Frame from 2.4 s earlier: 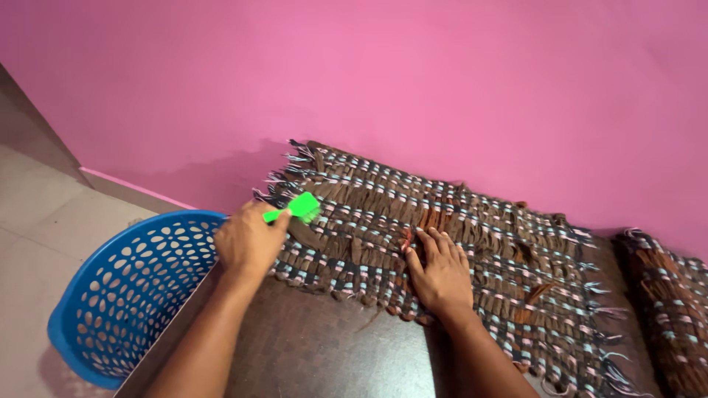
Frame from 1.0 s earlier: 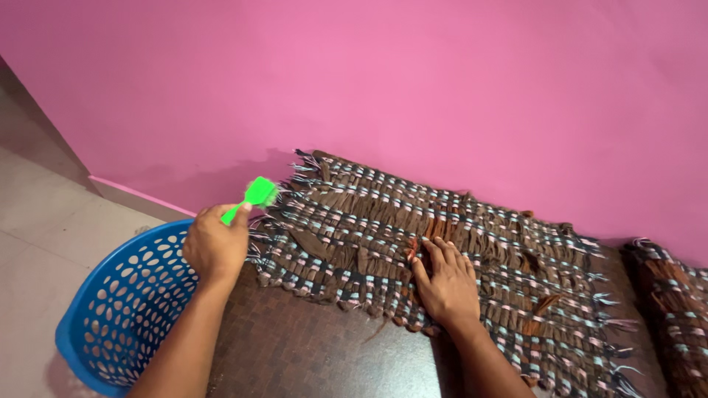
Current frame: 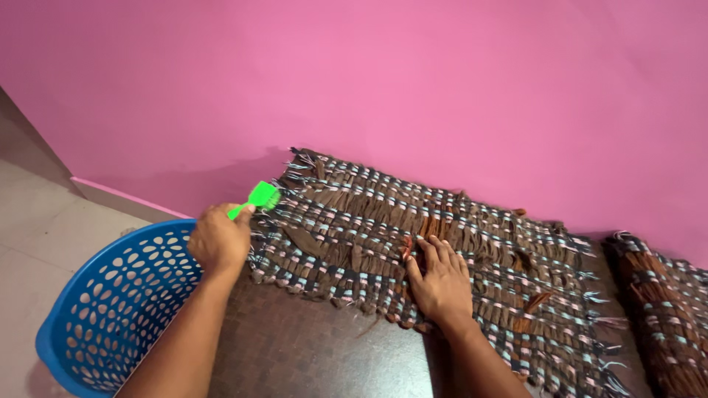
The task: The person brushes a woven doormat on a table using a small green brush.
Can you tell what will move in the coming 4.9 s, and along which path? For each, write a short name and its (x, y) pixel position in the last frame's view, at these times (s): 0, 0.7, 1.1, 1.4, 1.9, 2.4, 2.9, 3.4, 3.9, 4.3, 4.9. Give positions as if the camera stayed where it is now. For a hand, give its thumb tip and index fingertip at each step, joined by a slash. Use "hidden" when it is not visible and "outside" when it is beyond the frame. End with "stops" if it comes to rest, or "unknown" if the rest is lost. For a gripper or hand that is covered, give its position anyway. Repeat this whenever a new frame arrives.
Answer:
small green brush: (252, 202) (225, 207) (277, 214) (236, 207) (229, 216) (246, 220) (277, 220) (231, 205) (231, 215) (284, 219) (237, 206)
left hand: (250, 209)/(236, 208) (226, 212)/(210, 209) (270, 217)/(260, 213) (232, 211)/(219, 208) (226, 220)/(212, 216) (240, 223)/(228, 222) (270, 222)/(260, 220) (226, 212)/(215, 211) (228, 220)/(213, 219) (277, 222)/(264, 223) (235, 210)/(221, 210)

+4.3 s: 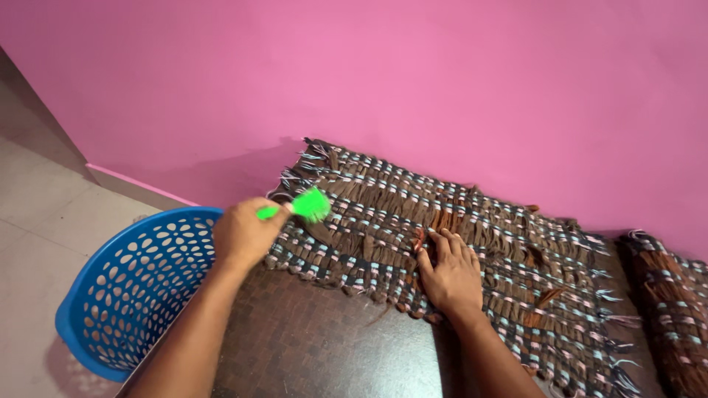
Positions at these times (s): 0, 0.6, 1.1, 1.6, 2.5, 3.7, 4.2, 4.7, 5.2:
small green brush: (295, 207) (249, 193) (287, 197) (239, 192) (231, 200) (305, 224) (273, 203) (290, 214) (320, 225)
left hand: (288, 209)/(275, 210) (247, 197)/(233, 197) (282, 201)/(270, 202) (239, 200)/(225, 197) (231, 209)/(217, 208) (298, 223)/(288, 227) (269, 204)/(255, 206) (288, 214)/(273, 215) (319, 223)/(305, 226)

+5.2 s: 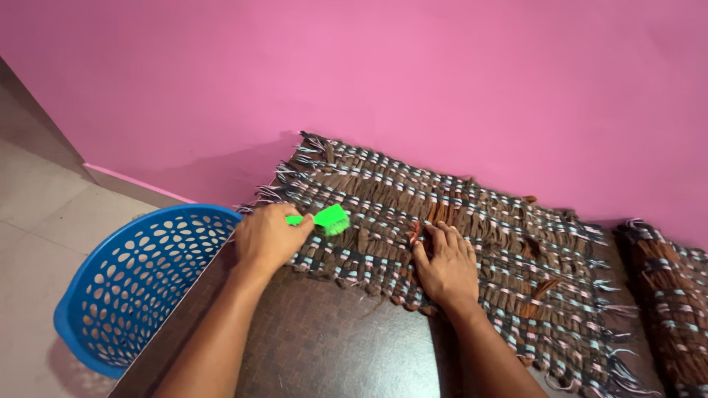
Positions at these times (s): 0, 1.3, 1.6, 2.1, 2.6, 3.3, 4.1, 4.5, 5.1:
small green brush: (315, 219) (333, 222) (299, 203) (340, 218) (312, 199) (319, 202) (334, 201) (352, 227) (366, 229)
left hand: (314, 217)/(300, 221) (329, 216)/(313, 219) (293, 197)/(280, 201) (333, 215)/(318, 215) (308, 198)/(292, 200) (316, 198)/(298, 200) (332, 199)/(314, 198) (355, 225)/(336, 222) (368, 228)/(348, 225)

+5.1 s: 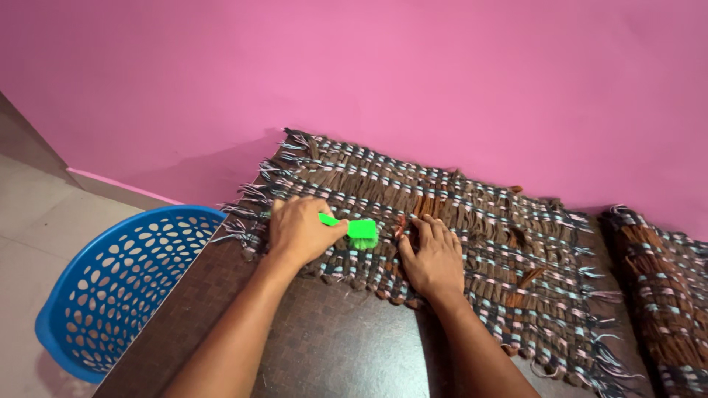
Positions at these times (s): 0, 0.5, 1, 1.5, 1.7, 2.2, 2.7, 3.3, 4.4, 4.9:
small green brush: (347, 226) (342, 216) (330, 221) (394, 201) (417, 216) (395, 214) (422, 241) (423, 244) (396, 241) (418, 239)
left hand: (349, 225)/(329, 223) (340, 215)/(322, 215) (330, 218)/(310, 215) (372, 216)/(379, 211) (403, 231)/(405, 221) (341, 223)/(345, 206) (338, 225)/(343, 206) (340, 227)/(344, 206) (343, 225)/(343, 205) (355, 227)/(343, 204)
right hand: (403, 237)/(418, 218) (403, 239)/(418, 219) (407, 238)/(418, 220) (408, 231)/(410, 234) (410, 224)/(407, 235) (416, 224)/(407, 230) (438, 246)/(439, 243) (443, 251)/(442, 241) (418, 255)/(417, 242) (444, 257)/(443, 244)

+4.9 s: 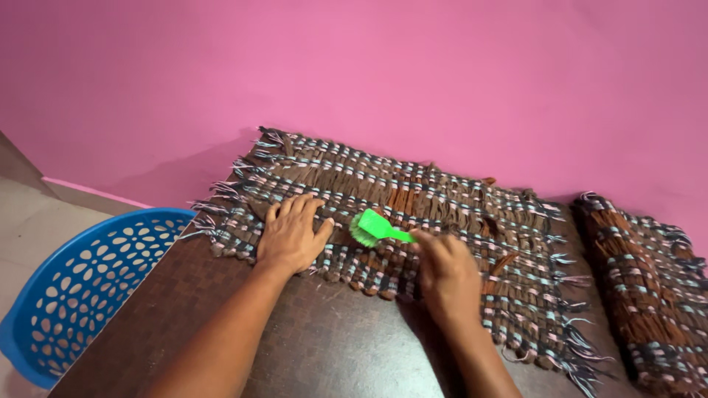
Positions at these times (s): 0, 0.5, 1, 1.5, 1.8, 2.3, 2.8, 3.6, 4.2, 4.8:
small green brush: (389, 231) (416, 247) (420, 248) (420, 247) (424, 243) (438, 248) (448, 253) (435, 243) (451, 249) (455, 248)
left hand: (330, 222)/(318, 200) (338, 223)/(318, 197) (345, 235)/(326, 197) (349, 233)/(344, 204) (364, 232)/(337, 201) stops
right hand: (416, 248)/(414, 235) (441, 257)/(442, 248) (448, 259)/(446, 249) (448, 258)/(445, 248) (448, 261)/(445, 248) (465, 263)/(463, 253) (474, 265)/(471, 255) (457, 262)/(457, 249) (466, 265)/(473, 256) (474, 262)/(478, 255)

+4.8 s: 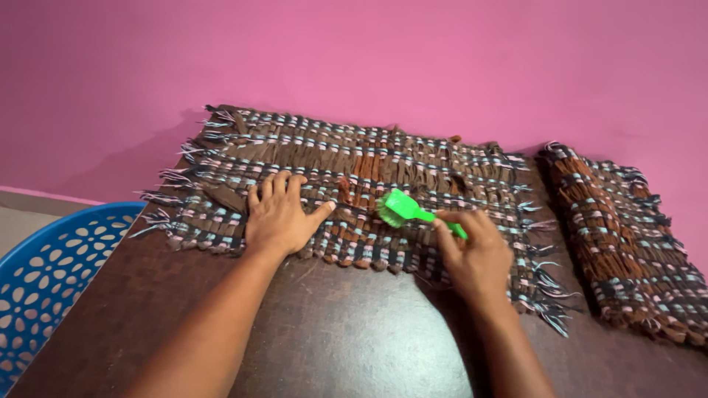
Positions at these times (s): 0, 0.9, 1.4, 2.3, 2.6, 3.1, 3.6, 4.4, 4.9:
small green brush: (417, 212) (399, 224) (385, 223) (422, 221) (422, 219) (418, 221) (409, 223) (442, 224) (423, 225)
left hand: (332, 206)/(297, 175) (329, 207)/(293, 175) (330, 207)/(295, 176) (330, 205)/(296, 174) (329, 208)/(318, 174) (350, 213)/(356, 192) (360, 217)/(365, 197) (360, 218)/(361, 196) (360, 222)/(359, 196)
right hand: (436, 224)/(440, 217) (419, 232)/(422, 223) (404, 235)/(406, 224) (444, 231)/(446, 222) (449, 230)/(449, 218) (443, 234)/(443, 222) (433, 239)/(434, 228) (463, 237)/(465, 226) (445, 239)/(446, 226)

